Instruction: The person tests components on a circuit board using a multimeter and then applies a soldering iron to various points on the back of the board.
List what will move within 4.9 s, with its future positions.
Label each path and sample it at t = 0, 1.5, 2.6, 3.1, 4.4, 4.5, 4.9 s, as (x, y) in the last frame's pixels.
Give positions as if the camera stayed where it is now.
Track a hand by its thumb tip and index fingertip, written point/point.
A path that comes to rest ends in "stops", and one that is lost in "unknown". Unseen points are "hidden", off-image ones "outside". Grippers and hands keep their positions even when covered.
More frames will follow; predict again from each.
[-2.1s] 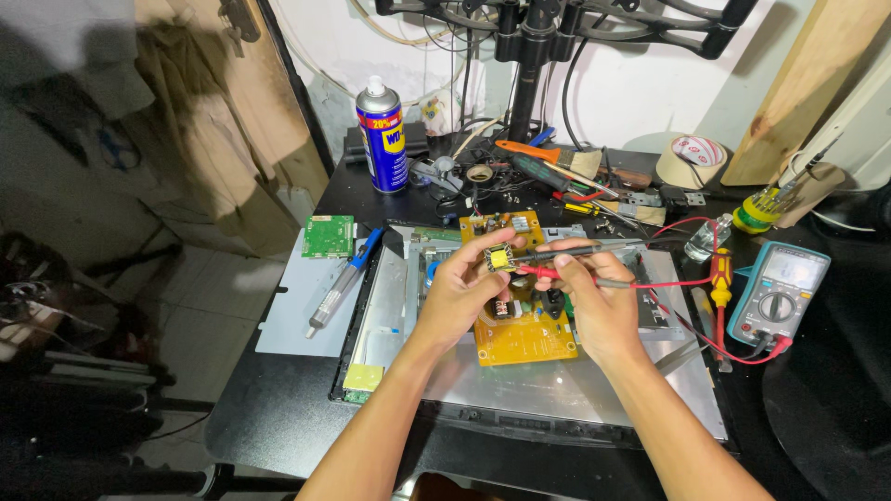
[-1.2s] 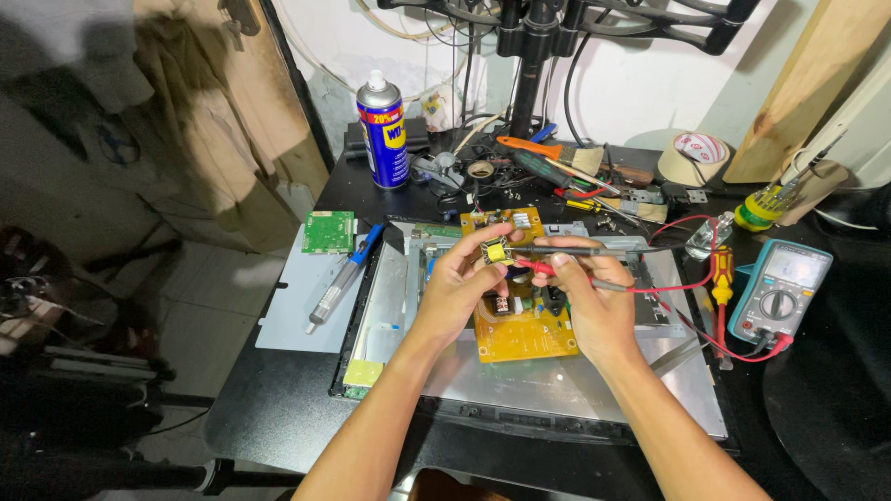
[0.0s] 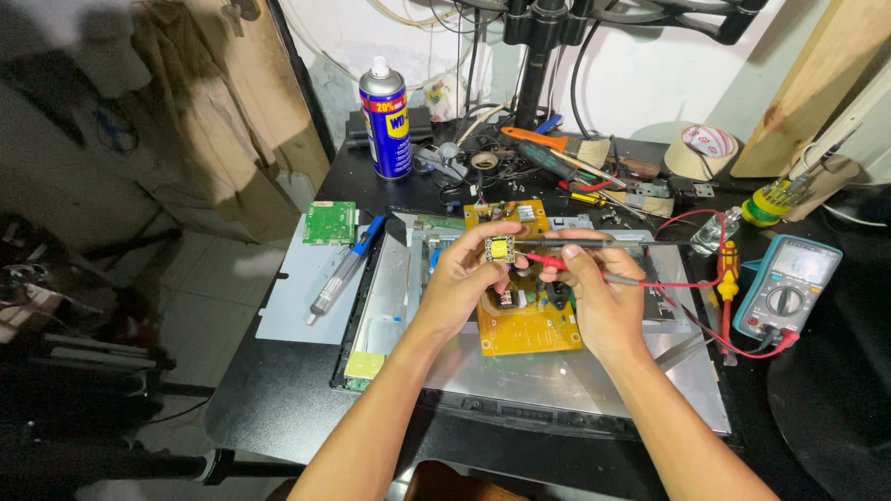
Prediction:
left hand: (501, 272)/(517, 228) (508, 273)/(520, 232) (513, 278)/(526, 236) (515, 278)/(529, 236) (514, 275)/(515, 241) (515, 271)/(514, 236) (507, 262)/(501, 212)

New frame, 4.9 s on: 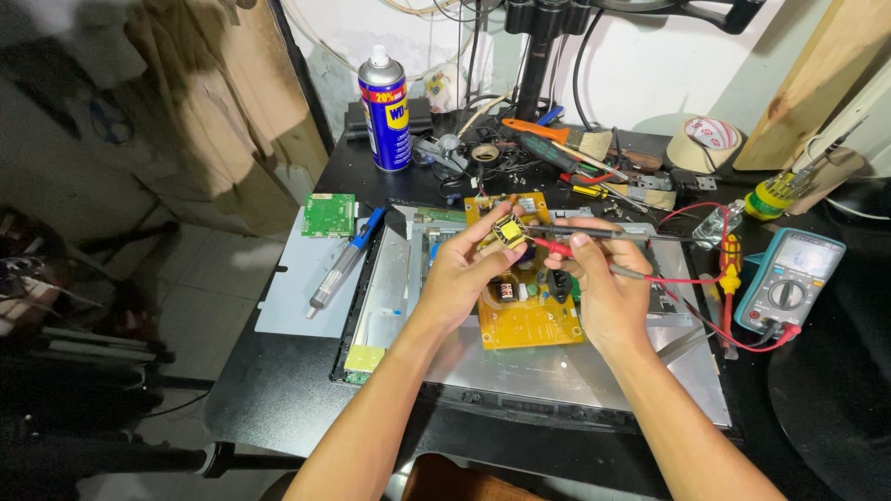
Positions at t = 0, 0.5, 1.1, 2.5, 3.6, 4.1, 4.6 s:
small yellow transformer: (510, 231) (493, 237) (495, 245) (490, 242) (491, 242) (494, 243) (499, 244)
left hand: (514, 253)/(508, 201) (516, 249)/(489, 220) (527, 261)/(483, 233) (522, 255)/(476, 232) (520, 256)/(478, 230) (531, 257)/(482, 234) (535, 259)/(485, 233)
right hand: (579, 238)/(572, 223) (572, 240)/(564, 226) (564, 245)/(556, 227) (564, 245)/(553, 231) (563, 248)/(554, 236) (567, 246)/(558, 231) (568, 245)/(561, 231)

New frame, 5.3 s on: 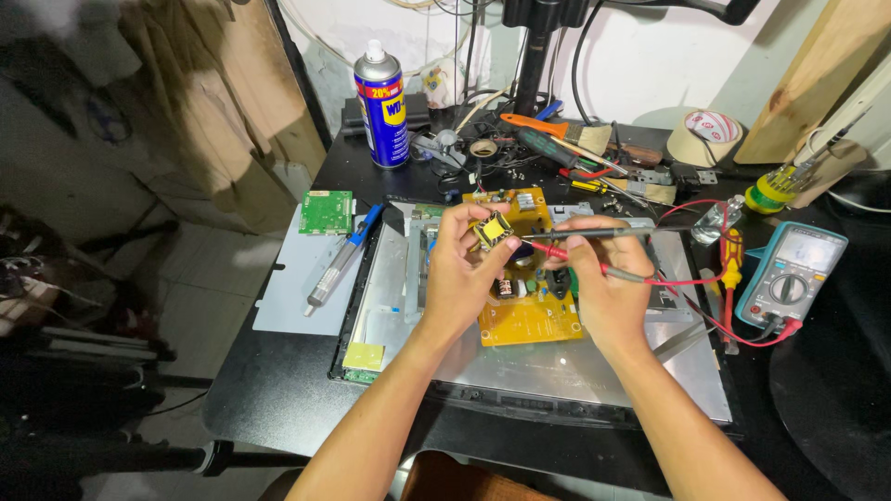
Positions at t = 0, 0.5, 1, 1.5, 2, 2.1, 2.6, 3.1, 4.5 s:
small yellow transformer: (493, 230) (492, 227) (497, 224) (507, 226) stops
left hand: (515, 244)/(489, 216) (512, 241)/(486, 214) (511, 243)/(500, 208) (518, 245)/(511, 196) stops
right hand: (574, 238)/(574, 227) (575, 241)/(572, 227) (573, 241)/(570, 219) (563, 247)/(569, 223) (564, 248)/(565, 225) (564, 247)/(565, 225) (566, 247)/(567, 224) (561, 248)/(560, 226) (558, 246)/(555, 224)

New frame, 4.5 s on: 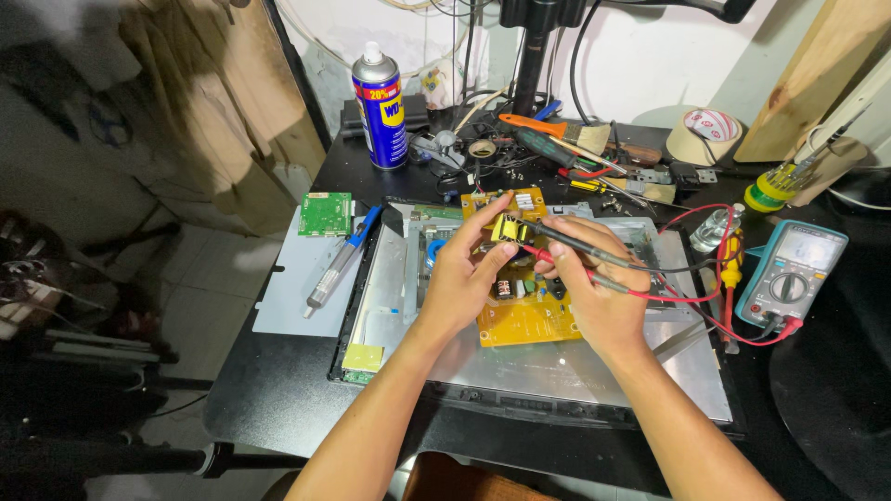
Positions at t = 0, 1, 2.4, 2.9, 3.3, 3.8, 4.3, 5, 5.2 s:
left hand: (515, 248)/(507, 196) (513, 253)/(487, 226) (513, 254)/(480, 226) (513, 254)/(480, 225) (512, 251)/(484, 227) (516, 254)/(486, 227) (514, 255)/(486, 228) (514, 255)/(491, 227) (514, 256)/(493, 228)

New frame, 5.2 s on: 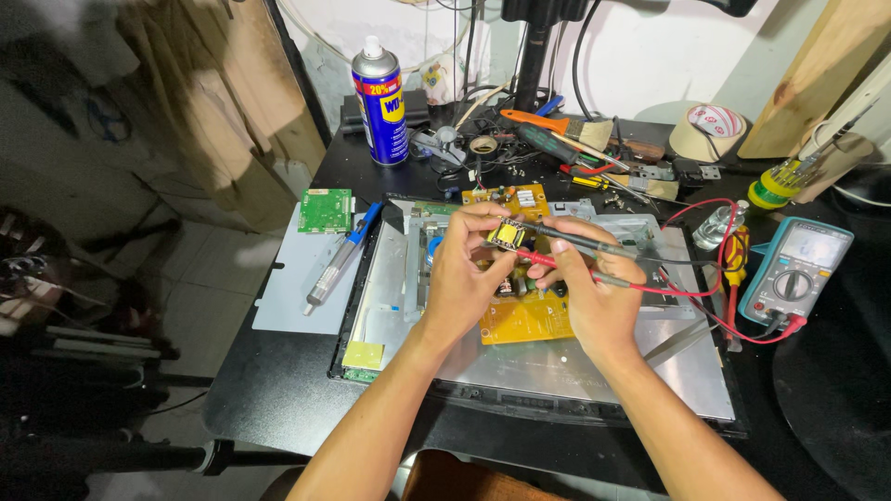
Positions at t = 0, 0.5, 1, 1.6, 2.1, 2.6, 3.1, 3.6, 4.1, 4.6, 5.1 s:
small yellow transformer: (505, 234) (507, 235) (511, 238) (509, 239) (511, 233) (511, 226) (519, 229) (520, 228) (518, 227) (498, 215) (485, 207)
red and black multimeter probes: (571, 253) (572, 254) (571, 253) (572, 252) (574, 249) (586, 241) (594, 237) (599, 232) (605, 231) (661, 221) (668, 265)
left hand: (516, 253)/(495, 224) (515, 252)/(492, 225) (520, 254)/(499, 226) (520, 253)/(498, 228) (518, 252)/(505, 214) (509, 242)/(509, 200) (517, 245)/(519, 203) (517, 244)/(519, 204) (517, 242)/(520, 203) (498, 229)/(495, 197) (483, 222)/(480, 182)
right hand: (562, 244)/(558, 225) (560, 244)/(557, 223) (561, 243)/(557, 223) (562, 242)/(556, 224) (567, 242)/(559, 222) (581, 232)/(575, 213) (585, 228)/(579, 215) (584, 225)/(573, 214) (579, 222)/(569, 212) (658, 196)/(638, 196) (623, 239)/(637, 229)

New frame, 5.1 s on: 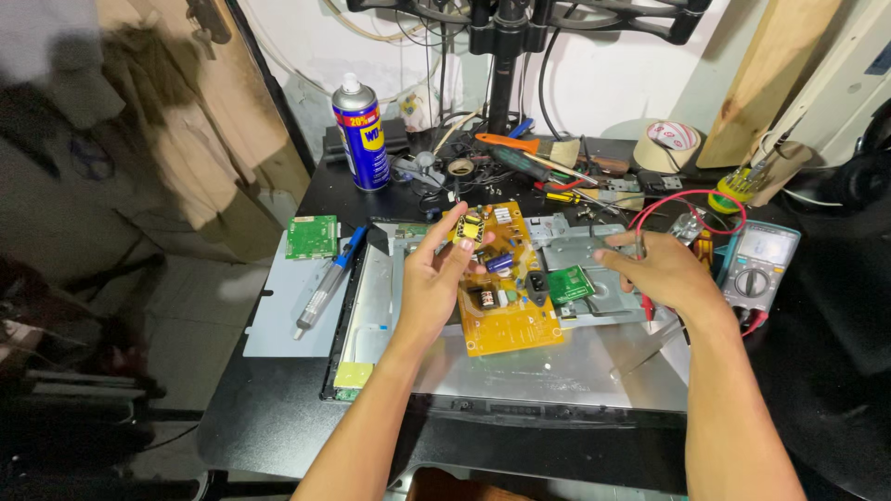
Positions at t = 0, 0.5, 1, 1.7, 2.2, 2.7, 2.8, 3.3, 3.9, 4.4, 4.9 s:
small yellow transformer: (471, 228) (474, 229) (517, 258) (574, 228) (566, 225) (584, 218) (598, 206) (608, 209) (558, 231) (539, 242) (521, 251)
red and black multimeter probes: (643, 276) (608, 275) (657, 305) stops
yellow-orange circuit board: (507, 278) (507, 278) (507, 278) (509, 283) (514, 280) (501, 260) (495, 254) (500, 260) (504, 288) (501, 292) (505, 295)
left hand: (469, 242)/(465, 205) (470, 243)/(468, 208) (508, 269)/(515, 238) (468, 255)/(451, 235) (478, 256)/(474, 236) (453, 233)/(466, 210) (442, 231)/(471, 211) (442, 234)/(487, 222) (444, 231)/(505, 232) (447, 232)/(506, 236) (458, 234)/(515, 240)
right hand: (602, 254)/(614, 244) (593, 254)/(618, 232) (531, 265)/(524, 244) (567, 242)/(583, 214) (564, 239)/(564, 211) (578, 236)/(583, 199) (592, 229)/(601, 192) (615, 223)/(622, 196) (561, 250)/(561, 212) (546, 262)/(555, 232) (532, 272)/(534, 246)

